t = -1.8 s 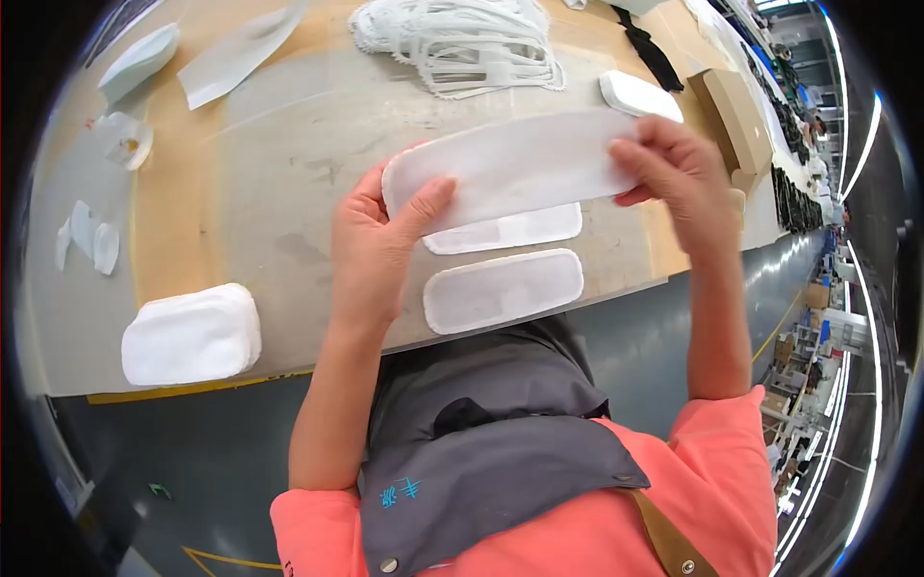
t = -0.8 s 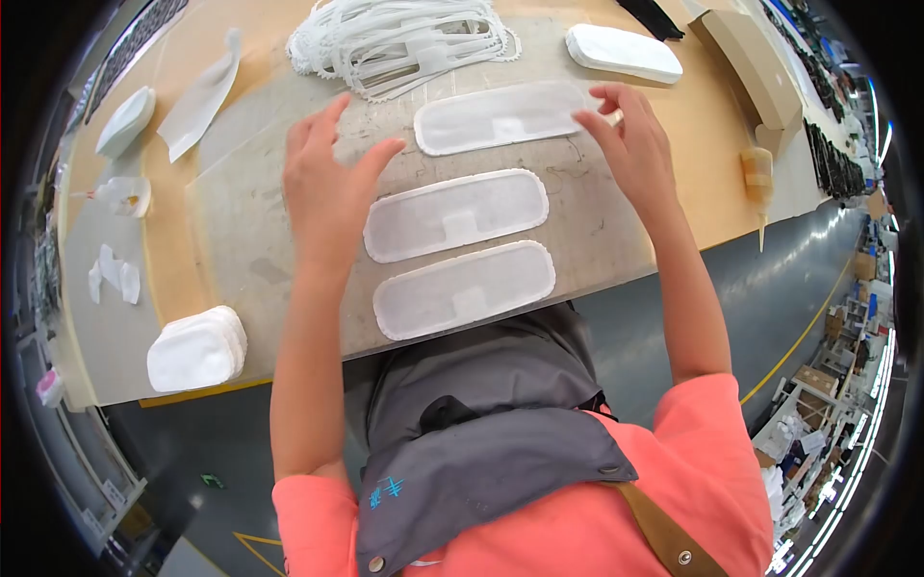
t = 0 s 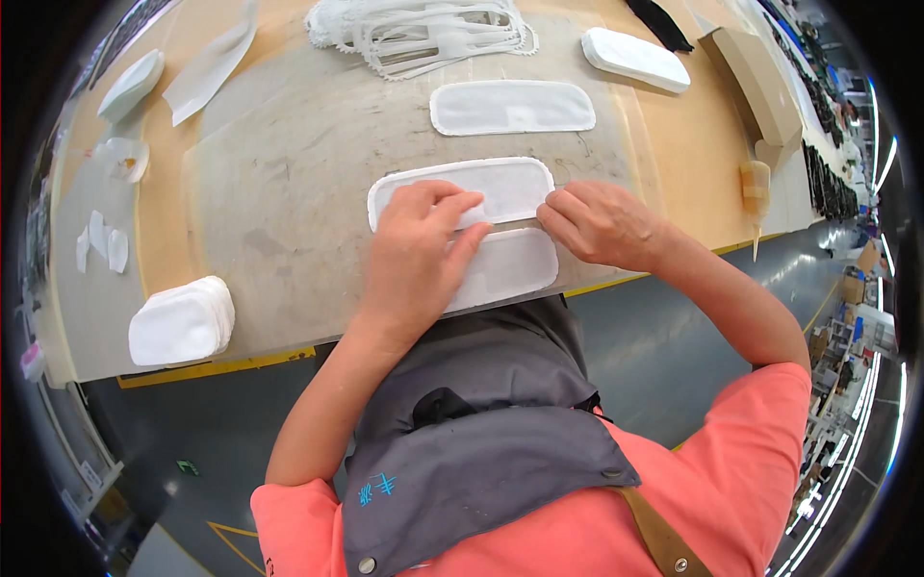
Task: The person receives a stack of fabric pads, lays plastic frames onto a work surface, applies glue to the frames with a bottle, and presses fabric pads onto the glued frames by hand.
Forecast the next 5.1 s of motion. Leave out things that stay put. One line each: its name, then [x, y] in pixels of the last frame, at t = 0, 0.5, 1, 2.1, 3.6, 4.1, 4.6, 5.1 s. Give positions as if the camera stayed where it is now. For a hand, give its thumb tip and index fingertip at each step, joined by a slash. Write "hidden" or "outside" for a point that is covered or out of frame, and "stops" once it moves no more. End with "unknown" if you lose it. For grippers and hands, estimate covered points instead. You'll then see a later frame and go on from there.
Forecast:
white oblong fabric pad: [462, 192] [459, 194] [460, 192] [501, 183] [515, 108] stops
white oblong fabric pad: [488, 270] [488, 270] [488, 270] [488, 270] [488, 270] [488, 270] [467, 271] [465, 269]
left hand: [478, 228]/[475, 199] [517, 237]/[517, 206] [516, 213]/[515, 204] [406, 200]/[392, 167] [381, 272]/[351, 206] [387, 316]/[330, 229] [487, 353]/[469, 268] [506, 350]/[498, 274]
right hand: [565, 223]/[566, 220] [566, 214]/[566, 211] [559, 164]/[558, 202] [606, 200]/[608, 184] [600, 96]/[595, 98] [585, 229]/[585, 216] [560, 297]/[553, 289] [563, 296]/[562, 291]

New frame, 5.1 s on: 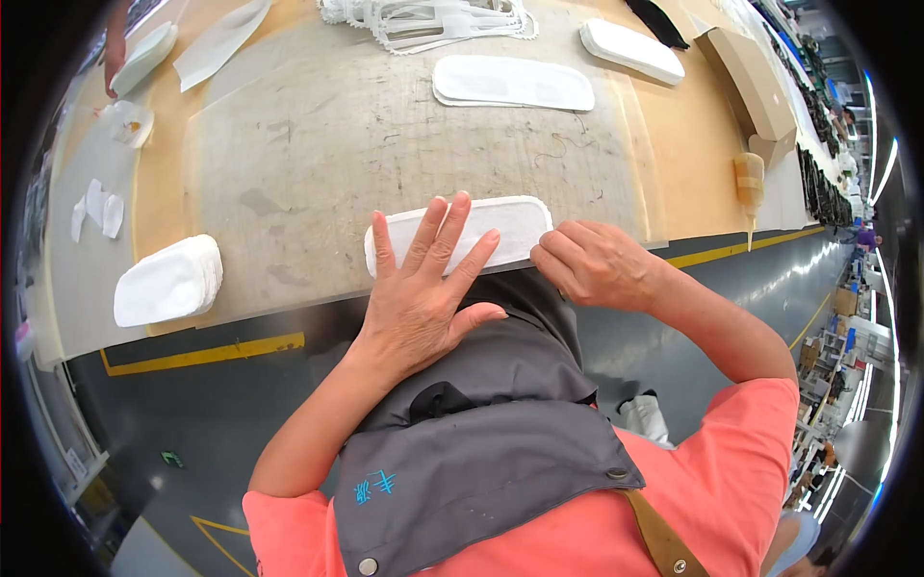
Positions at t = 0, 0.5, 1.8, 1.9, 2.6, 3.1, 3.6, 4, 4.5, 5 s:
white oblong fabric pad: [459, 238] [460, 235] [532, 202] [549, 203] [625, 148] [571, 113] [514, 88] [511, 97] [511, 59] [157, 278]
left hand: [499, 316]/[493, 236] [505, 241]/[516, 194] [323, 222]/[312, 172] [366, 204]/[359, 157] [421, 146]/[419, 105] [483, 90]/[479, 102] [445, 62]/[425, 40] [405, 140]/[390, 114] [391, 82]/[433, 66] [116, 302]/[116, 302]
right hand: [558, 265]/[558, 259] [552, 232]/[561, 201] [620, 199]/[632, 186] [636, 207]/[648, 195] [718, 165]/[727, 156] [665, 105]/[661, 107] [586, 76]/[601, 58] [568, 90]/[583, 78] [608, 82]/[616, 42] [167, 272]/[177, 243]

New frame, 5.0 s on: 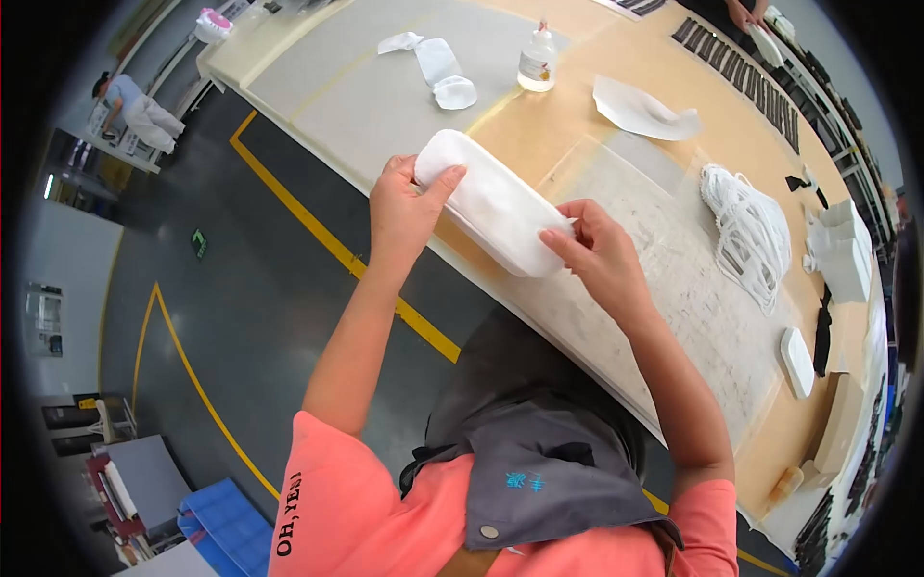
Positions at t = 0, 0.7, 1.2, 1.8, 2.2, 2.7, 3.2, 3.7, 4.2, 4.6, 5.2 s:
thick stack of white fabric pads: [491, 213] [483, 208] [478, 216] [626, 172] [771, 105] [758, 46] [715, 25] outside outside outside hidden
left hand: [464, 169]/[444, 161] [466, 198]/[431, 183] [447, 207]/[423, 189] [509, 209]/[472, 168] [571, 251]/[559, 210] [571, 256]/[564, 219] [571, 261]/[563, 224] [564, 262]/[559, 227] [574, 258]/[570, 222] [583, 259]/[584, 221] [580, 253]/[581, 219]
right hand: [553, 231]/[563, 220] [481, 206]/[516, 207] [475, 213]/[502, 204] [624, 184]/[630, 145] [780, 108]/[754, 107] [770, 48]/[748, 41] [733, 30]/[722, 38] [758, 151]/[738, 131] [649, 397]/[667, 353] [614, 418]/[649, 376] [630, 434]/[677, 395]

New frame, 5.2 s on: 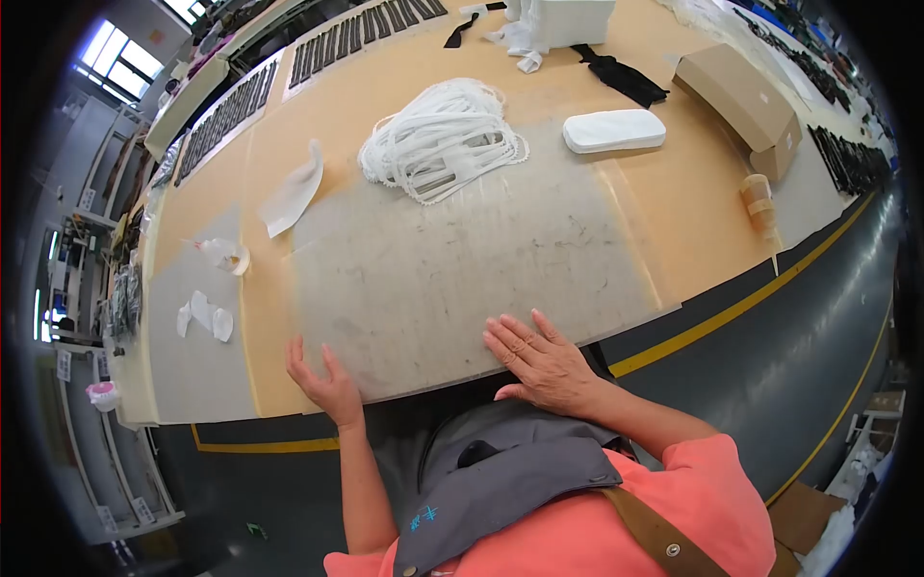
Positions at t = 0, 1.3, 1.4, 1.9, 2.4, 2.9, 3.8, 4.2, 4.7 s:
left hand: [323, 349]/[297, 337] [323, 350]/[298, 336] [323, 350]/[299, 336] [320, 351]/[296, 332] [414, 337]/[399, 310] [427, 343]/[414, 315] [449, 353]/[435, 325] [458, 354]/[445, 324] [474, 342]/[465, 311]
right hand: [499, 397]/[490, 335] [474, 400]/[462, 334] [479, 399]/[467, 333] [601, 153]/[602, 140] [594, 145]/[592, 142] stops

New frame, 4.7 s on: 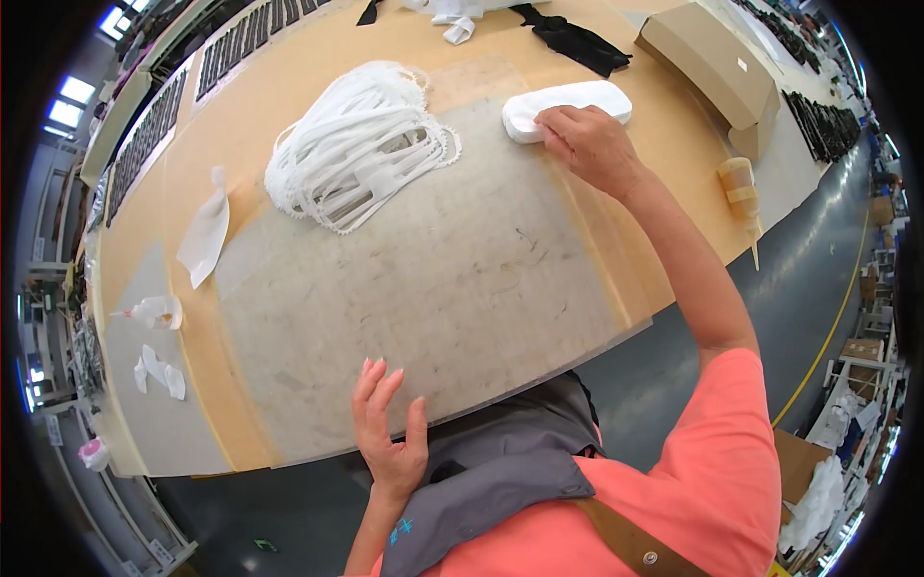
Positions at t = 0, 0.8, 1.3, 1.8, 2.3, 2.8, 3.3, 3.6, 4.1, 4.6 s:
white oval plastic frame: hidden hidden [372, 166] [368, 204] [406, 312] [454, 372] [452, 373] [452, 373] [446, 384] [444, 381]
left hand: [418, 401]/[400, 375] [415, 397]/[396, 369] [409, 387]/[389, 355] [358, 245]/[338, 215] [329, 356]/[331, 341] [381, 401]/[377, 384] [374, 405]/[361, 384] [429, 430]/[382, 380] [436, 444]/[379, 381] outside
right hand: [545, 135]/[548, 128] [422, 130]/[429, 116] [419, 131]/[422, 123] [428, 166]/[421, 165] [471, 279]/[463, 265] [503, 338]/[501, 330] [499, 339]/[498, 332] [499, 340]/[497, 330] [472, 415]/[466, 325] [449, 167]/[451, 149]

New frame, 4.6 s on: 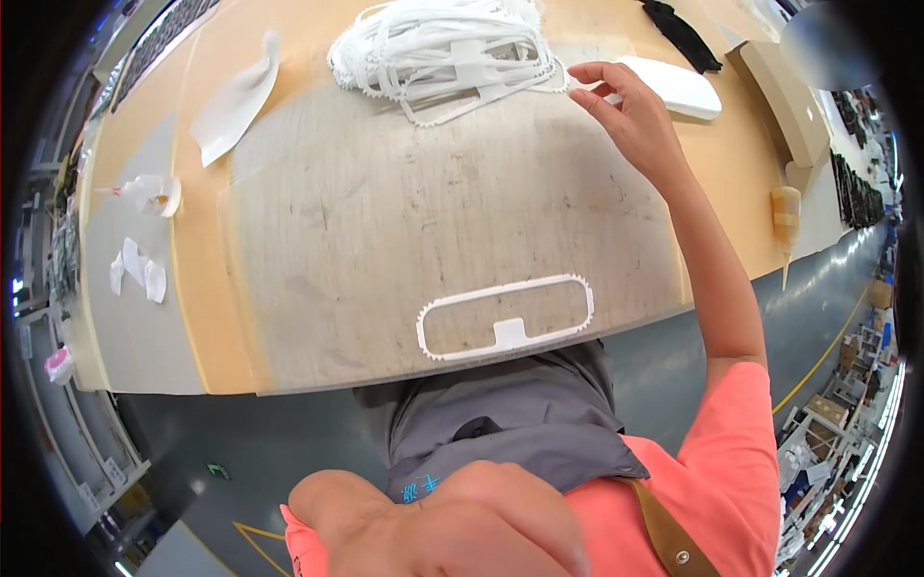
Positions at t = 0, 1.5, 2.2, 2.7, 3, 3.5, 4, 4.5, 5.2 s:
white oval plastic frame: hidden [440, 61] [482, 107] [491, 239] stops
left hand: outside [374, 122]/[361, 81] [394, 139]/[396, 132] [410, 252]/[402, 230] [418, 253]/[405, 231] [479, 299]/[432, 204] [564, 483]/[614, 536] [474, 352]/[501, 332] [467, 350]/[500, 338]
right hand: [577, 91]/[576, 76] [494, 41]/[496, 38] [571, 100]/[571, 97] [580, 209]/[572, 197] [577, 213]/[571, 196] [529, 285]/[529, 183] [568, 47]/[570, 40] [531, 32]/[539, 30] [531, 32]/[541, 31]

